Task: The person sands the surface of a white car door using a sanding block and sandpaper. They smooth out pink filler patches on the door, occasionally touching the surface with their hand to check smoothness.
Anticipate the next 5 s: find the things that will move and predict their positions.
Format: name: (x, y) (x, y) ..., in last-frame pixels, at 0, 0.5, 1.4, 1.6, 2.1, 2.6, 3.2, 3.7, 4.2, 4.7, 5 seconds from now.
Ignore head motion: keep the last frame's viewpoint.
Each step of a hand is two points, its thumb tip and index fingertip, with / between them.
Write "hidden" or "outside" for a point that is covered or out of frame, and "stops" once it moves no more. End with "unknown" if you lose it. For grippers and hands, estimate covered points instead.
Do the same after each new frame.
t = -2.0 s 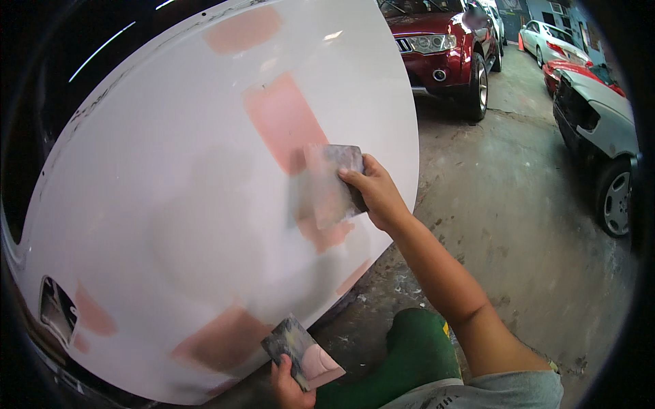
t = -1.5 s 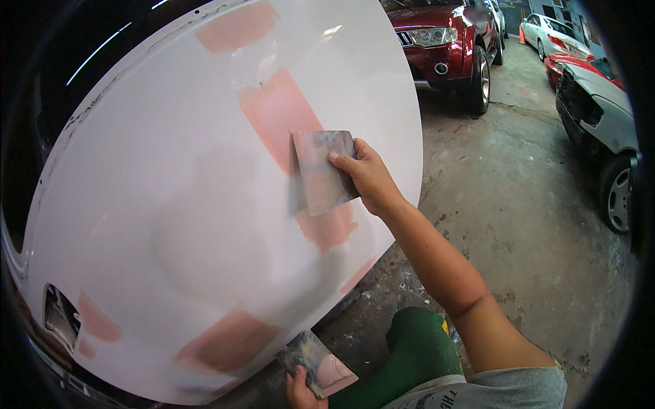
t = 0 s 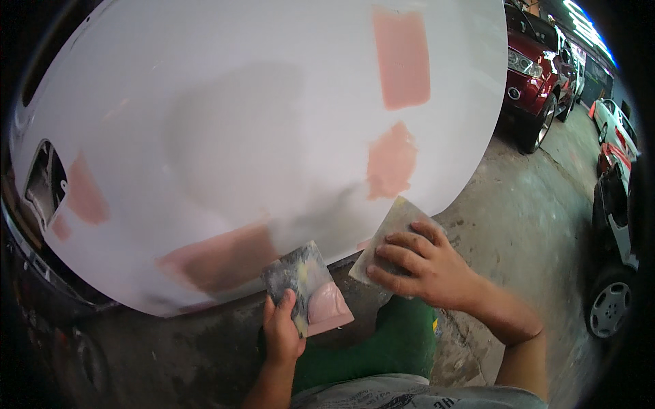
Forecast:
pale gray filler spreader: (395, 248) (382, 269) (410, 76) (422, 120) (405, 14) (430, 124) (425, 40) (433, 177) (392, 241) (390, 42) (372, 12)
metal plate with pink filler: (308, 289) (294, 271) (321, 311) (320, 312) (322, 313) (319, 313) (323, 315) (320, 261) (319, 217) (312, 277) (316, 289)
left hand: (288, 292)/(287, 276) (263, 278)/(255, 265) (305, 309)/(301, 301) (305, 312)/(301, 304) (309, 315)/(302, 307) (305, 314)/(302, 306) (307, 315)/(305, 308) (295, 262)/(297, 243) (303, 232)/(288, 214) (293, 287)/(283, 267) (301, 296)/(295, 281)
right hand: (399, 282)/(373, 272) (391, 297)/(363, 291) (415, 94)/(393, 68) (425, 135)/(401, 111) (422, 26)/(396, 8) (432, 138)/(411, 115) (443, 53)/(429, 38) (434, 197)/(421, 174) (390, 276)/(365, 265) (405, 60)/(376, 35) (389, 23)/(354, 11)

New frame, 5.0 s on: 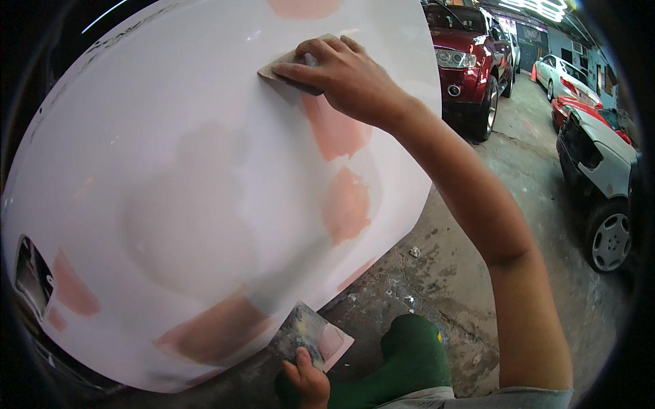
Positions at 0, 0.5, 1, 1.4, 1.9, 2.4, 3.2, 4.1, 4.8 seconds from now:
pale gray filler spreader: (297, 66) (328, 140) (362, 232) (372, 302) (361, 301) (414, 259) (266, 78) (343, 223) (351, 301)
metal plate with pink filler: (311, 339) (322, 339) (311, 324) (322, 294) (302, 285) (338, 354) (336, 359) (326, 364) (295, 293)
left hand: (298, 350)/(289, 338) (306, 346)/(301, 336) (292, 330)/(289, 315) (308, 296)/(309, 283) (284, 301)/(275, 288) (327, 358)/(323, 350) (323, 361)/(321, 351) (304, 365)/(303, 356) (287, 307)/(282, 291)
right hand: (315, 74)/(280, 70) (340, 158)/(305, 142) (365, 255)/(347, 236) (382, 320)/(360, 306) (373, 322)/(345, 317) (441, 250)/(415, 236) (303, 76)/(253, 76) (353, 239)/(328, 228) (362, 320)/(335, 317)

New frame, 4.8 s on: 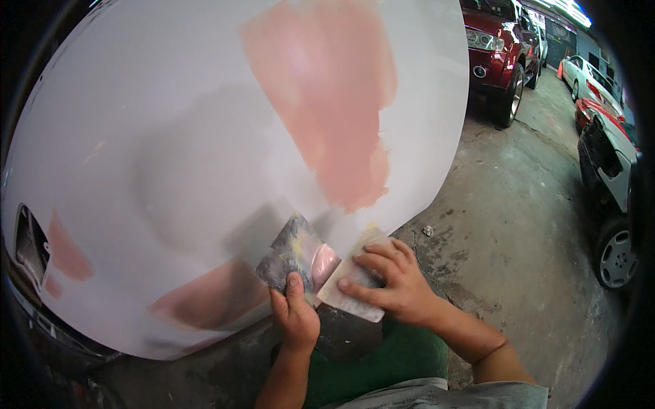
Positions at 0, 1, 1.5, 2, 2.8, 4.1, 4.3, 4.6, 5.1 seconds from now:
pale gray filler spreader: (360, 274) (365, 226) (366, 236) (382, 278) (320, 120) (354, 218) (359, 229) (296, 76) (253, 27)
metal plate with pink filler: (299, 261) (299, 316) (305, 309) (324, 282) (324, 318) (342, 346) (343, 347) (347, 342) (344, 340)
left hand: (289, 276)/(286, 258) (285, 325)/(277, 310) (285, 313)/(285, 299) (306, 283)/(303, 269) (314, 328)/(313, 316) (329, 346)/(331, 341) (329, 345)/(331, 342) (333, 341)/(335, 335) (333, 340)/(335, 332)
right hand: (369, 297)/(340, 291) (371, 239)/(349, 225) (373, 253)/(354, 239) (385, 295)/(370, 276) (348, 136)/(305, 115) (360, 231)/(340, 219) (365, 241)/(347, 226) (308, 94)/(278, 69) (284, 18)/(246, 18)

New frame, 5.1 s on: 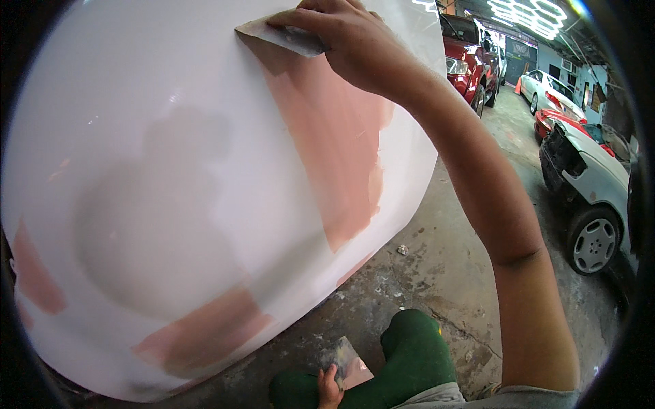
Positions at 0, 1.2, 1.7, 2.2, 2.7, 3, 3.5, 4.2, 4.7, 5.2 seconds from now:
pale gray filler spreader: (287, 31) (379, 299) (394, 219) (377, 154) (391, 171) (387, 122) (393, 232) (417, 266) (406, 262) (358, 33)
metal plate with pink filler: (343, 364) (303, 302) (290, 320) (317, 328) (323, 333) (327, 334) (337, 318) (347, 273) (323, 287) (342, 354)
left hand: (332, 365)/(331, 357) (293, 319)/(279, 302) (277, 335)/(259, 315) (304, 339)/(285, 323) (309, 342)/(294, 329) (315, 342)/(296, 329) (320, 320)/(313, 308) (344, 289)/(326, 270) (319, 313)/(304, 295) (331, 355)/(329, 350)
right hand: (322, 27)/(279, 20) (390, 316)/(367, 310) (403, 237)/(383, 219) (391, 173)/(369, 154) (403, 189)/(387, 170) (402, 138)/(386, 117) (400, 249)/(392, 230) (425, 283)/(410, 271) (416, 272)/(399, 261) (389, 44)/(353, 23)

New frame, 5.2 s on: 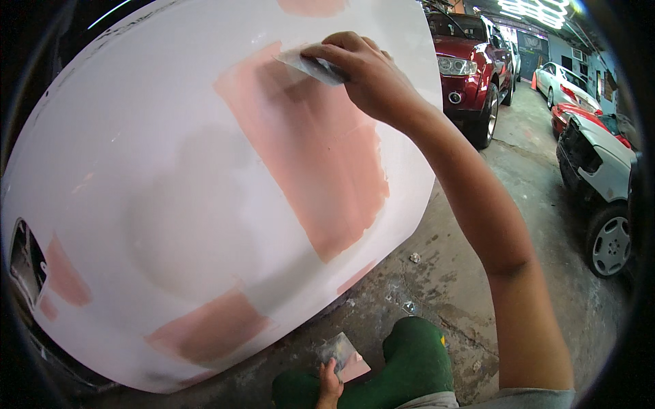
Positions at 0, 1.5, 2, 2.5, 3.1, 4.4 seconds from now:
pale gray filler spreader: (315, 63) (375, 212) (336, 45) (341, 93) (381, 233) (290, 52)
metal plate with pink filler: (342, 358) (338, 368) (339, 364) (339, 365) (334, 363) (338, 341)
left hand: (330, 359)/(330, 354) (326, 367)/(326, 363) (329, 363)/(328, 356) (328, 364)/(327, 360) (319, 361)/(319, 356) (322, 344)/(318, 334)
right hand: (348, 68)/(308, 56) (387, 225)/(372, 209) (362, 51)/(337, 36) (364, 98)/(339, 83) (390, 248)/(375, 234) (316, 53)/(291, 42)

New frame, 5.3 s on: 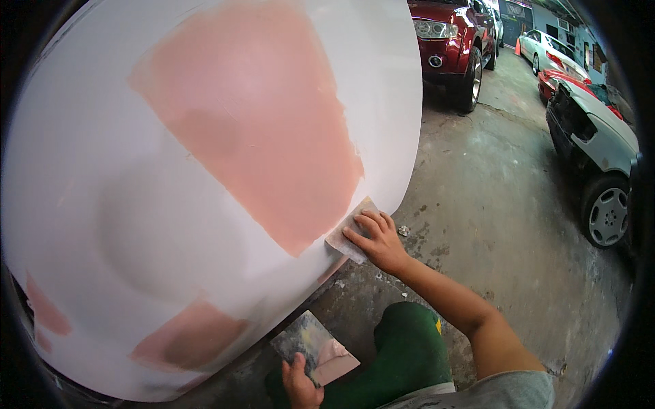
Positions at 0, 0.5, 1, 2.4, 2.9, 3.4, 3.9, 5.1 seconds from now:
pale gray filler spreader: (354, 230) (215, 51) (202, 69) (385, 243) (352, 213) (345, 296) (390, 146) (224, 208)
metal plate with pink filler: (314, 350) (323, 347) (322, 345) (288, 334) (269, 367) (276, 359) (295, 361) (302, 355)
left hand: (296, 354)/(293, 343) (300, 353)/(301, 343) (302, 349)/(302, 341) (265, 341)/(264, 319) (244, 368)/(250, 353) (249, 363)/(255, 347) (272, 362)/(273, 349) (281, 361)/(283, 348)
right hand: (364, 241)/(346, 229) (251, 46)/(216, 35) (235, 68)/(204, 53) (393, 253)/(379, 230) (360, 226)/(358, 201) (350, 311)/(344, 284) (396, 167)/(393, 141) (248, 228)/(216, 205)

